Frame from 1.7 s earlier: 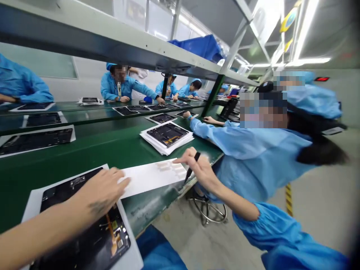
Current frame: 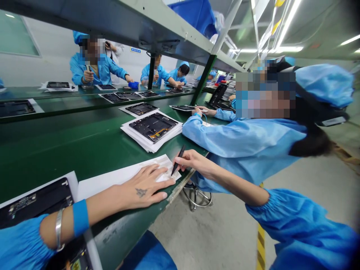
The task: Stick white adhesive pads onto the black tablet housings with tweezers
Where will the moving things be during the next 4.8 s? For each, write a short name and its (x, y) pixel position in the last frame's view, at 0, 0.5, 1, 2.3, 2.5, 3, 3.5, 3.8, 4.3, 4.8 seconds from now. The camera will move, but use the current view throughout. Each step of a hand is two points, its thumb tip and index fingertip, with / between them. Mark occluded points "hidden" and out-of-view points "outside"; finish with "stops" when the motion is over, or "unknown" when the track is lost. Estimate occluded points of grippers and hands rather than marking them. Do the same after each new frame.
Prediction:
black tweezers: (178, 160) (138, 150) (24, 183) (46, 175) (46, 175) (48, 174) (53, 173) (48, 179) (38, 194) (39, 192)
small white adhesive pad: (175, 175) (109, 176) outside (37, 204) (37, 204) (40, 203) (43, 203) (31, 207) (22, 211) (22, 212)
left hand: (164, 195)/(174, 183) (49, 200)/(67, 187) outside/(19, 221) outside/(38, 210) outside/(38, 210) outside/(37, 211) outside/(40, 208) outside/(39, 209) outside/(38, 208) (6, 229)/(38, 211)
right hand: (173, 160)/(174, 164) (130, 150)/(131, 157) outside/(32, 189) (25, 179)/(57, 184) (24, 180)/(58, 183) (27, 179)/(58, 183) (31, 180)/(56, 184) (26, 184)/(47, 189) (20, 202)/(28, 206) (20, 199)/(37, 203)

